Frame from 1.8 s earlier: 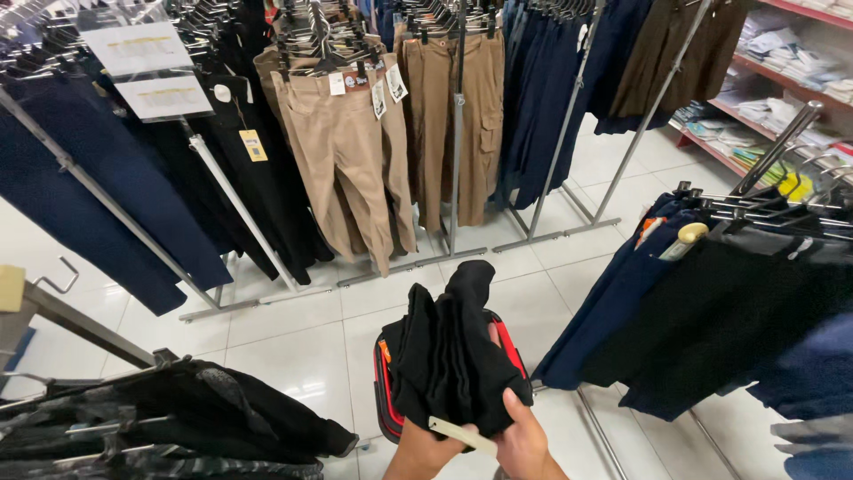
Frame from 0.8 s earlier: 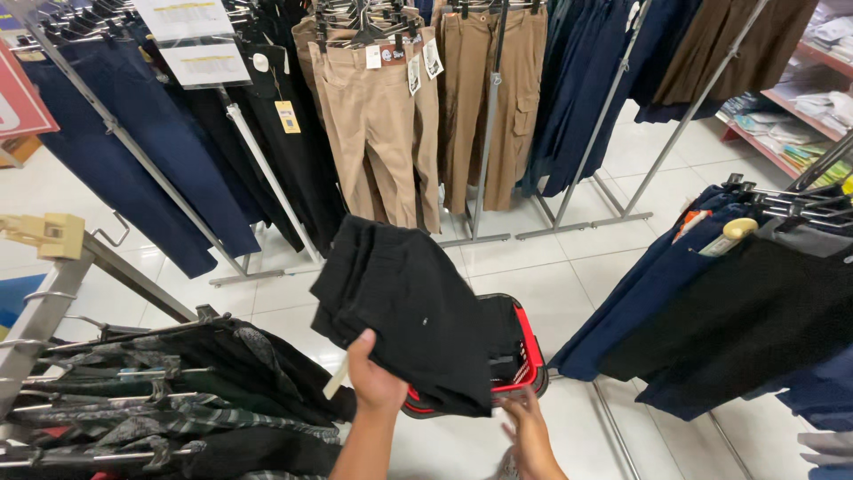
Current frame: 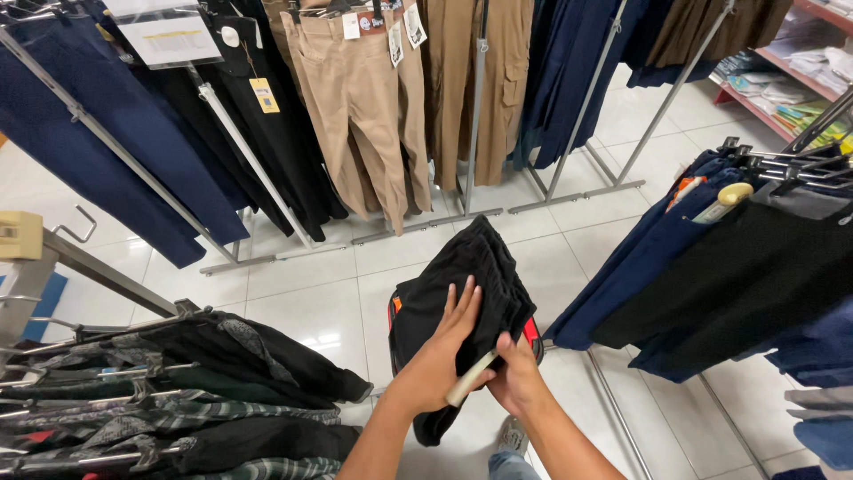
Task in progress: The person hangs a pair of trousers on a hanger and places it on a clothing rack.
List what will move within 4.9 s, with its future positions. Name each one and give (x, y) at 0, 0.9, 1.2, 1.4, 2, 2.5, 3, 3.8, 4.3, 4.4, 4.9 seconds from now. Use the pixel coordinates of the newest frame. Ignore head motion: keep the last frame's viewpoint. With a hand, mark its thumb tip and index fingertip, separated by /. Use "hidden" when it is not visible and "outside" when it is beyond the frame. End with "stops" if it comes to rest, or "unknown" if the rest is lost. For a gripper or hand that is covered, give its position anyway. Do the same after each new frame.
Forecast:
black trousers: (467, 307) (478, 312) (473, 306) (480, 311) (488, 305) (510, 309) (480, 308) (483, 319) (484, 338) (484, 332) (488, 307)
left hand: (497, 380)/(478, 296) (453, 323)/(464, 310) (380, 317)/(402, 302) (385, 320)/(396, 312) (399, 307)/(398, 311) (351, 366)/(342, 363) (460, 372)/(458, 352) (482, 338)/(494, 335) (474, 348)/(501, 337) (480, 352)/(497, 342) (494, 343)/(489, 323)
right hand: (504, 345)/(485, 312) (506, 321)/(499, 304) (569, 307)/(543, 289) (578, 299)/(556, 280) (576, 304)/(554, 285) (621, 286)/(592, 268) (536, 310)/(509, 306) (520, 316)/(494, 314) (521, 311)/(495, 311) stops

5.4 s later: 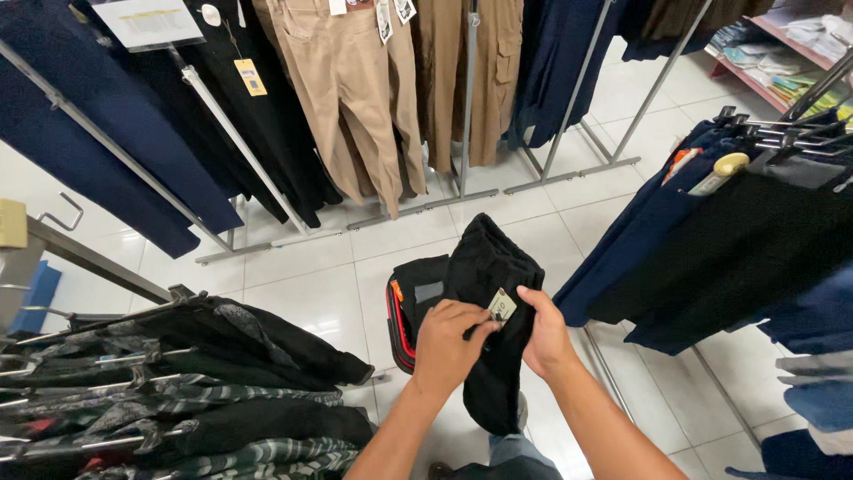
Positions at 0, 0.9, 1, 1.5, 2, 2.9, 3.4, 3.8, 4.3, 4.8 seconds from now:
black trousers: (493, 313) (463, 317) (462, 317) (469, 316) (461, 310) (471, 324) (468, 319) (477, 354) (469, 366) (462, 297)
left hand: (498, 331)/(492, 324) (406, 276)/(405, 250) (404, 284)/(411, 268) (394, 292)/(392, 289) (382, 273)/(383, 270) (402, 306)/(391, 294) (418, 327)/(410, 306) (420, 358)/(417, 349) (428, 397)/(429, 387) (419, 279)/(414, 275)
right hand: (515, 295)/(500, 288) (556, 287)/(554, 272) (559, 288)/(555, 272) (567, 289)/(574, 279) (565, 290)/(572, 286) (564, 286)/(575, 280) (565, 293)/(562, 291) (568, 337)/(565, 337) (531, 354)/(522, 350) (492, 255)/(493, 251)

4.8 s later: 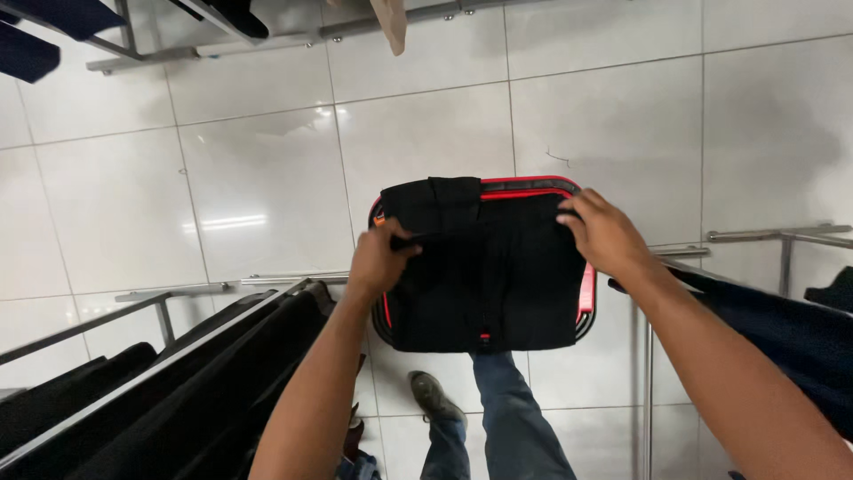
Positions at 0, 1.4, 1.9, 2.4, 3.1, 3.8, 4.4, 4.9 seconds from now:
black trousers: (486, 277) (491, 297) stops

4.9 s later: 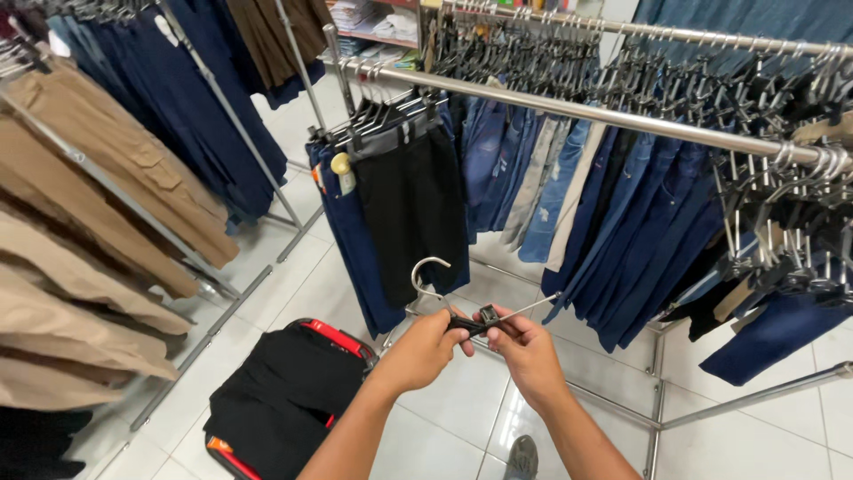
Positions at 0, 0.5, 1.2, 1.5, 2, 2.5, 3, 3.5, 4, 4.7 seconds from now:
black and metal clip hanger: (460, 324) (444, 362) (420, 356) (427, 346) (421, 350) (402, 421) (357, 470) (333, 439) (289, 362) (275, 340)
left hand: (461, 337)/(472, 344) (435, 374)/(442, 359) (375, 369)/(394, 380) (403, 359)/(417, 340) (403, 369)/(411, 352) (417, 446)/(392, 437) outside outside (328, 459)/(337, 454) (239, 407)/(229, 400)
right hand: (491, 338)/(489, 316) (446, 385)/(453, 392) (425, 369)/(445, 372) (433, 352)/(454, 362) (442, 356)/(439, 343) (412, 442)/(375, 438) outside (337, 457)/(332, 453) (294, 377)/(291, 365) (276, 351)/(277, 344)

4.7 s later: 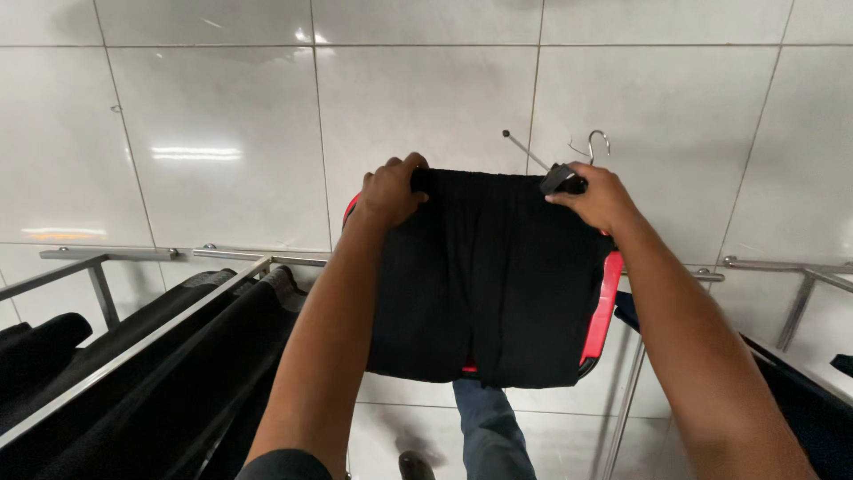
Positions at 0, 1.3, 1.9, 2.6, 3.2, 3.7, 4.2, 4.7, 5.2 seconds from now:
black trousers: (480, 273) outside outside outside outside outside outside outside outside
black and metal clip hanger: (566, 179) outside outside outside outside outside outside outside outside
left hand: (430, 205)/(431, 172) outside outside outside outside outside outside outside outside
right hand: (548, 206)/(559, 180) outside outside outside outside outside outside outside outside

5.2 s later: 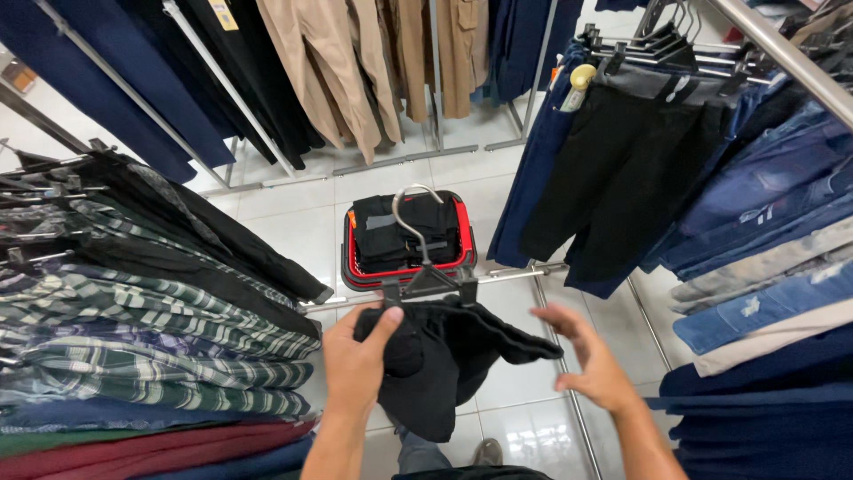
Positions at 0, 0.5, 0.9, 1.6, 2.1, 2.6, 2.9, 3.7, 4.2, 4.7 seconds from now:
black trousers: (440, 357) (447, 364) (460, 366) (478, 375) (471, 394) (467, 391) (466, 392) (474, 383) (479, 391) (478, 369)
black and metal clip hanger: (429, 284) (424, 300) (458, 312) (453, 332) (447, 348) (445, 351) (445, 352) (453, 350) (460, 341) (482, 316)
left hand: (400, 319)/(397, 316) (391, 334)/(391, 337) (428, 343)/(427, 346) (468, 356)/(468, 321) (469, 356)/(468, 350) (461, 353)/(462, 353) (457, 351)/(460, 355) (483, 362)/(471, 353) (481, 363)/(482, 329) (353, 328)/(425, 309)
right hand: (556, 385)/(548, 312) (542, 321)/(530, 325) (513, 332)/(497, 333) (482, 359)/(485, 359) (486, 371)/(483, 372) (498, 369)/(501, 383) (498, 378)/(511, 394) (500, 375)/(497, 381) (490, 371)/(494, 370) (529, 338)/(522, 346)

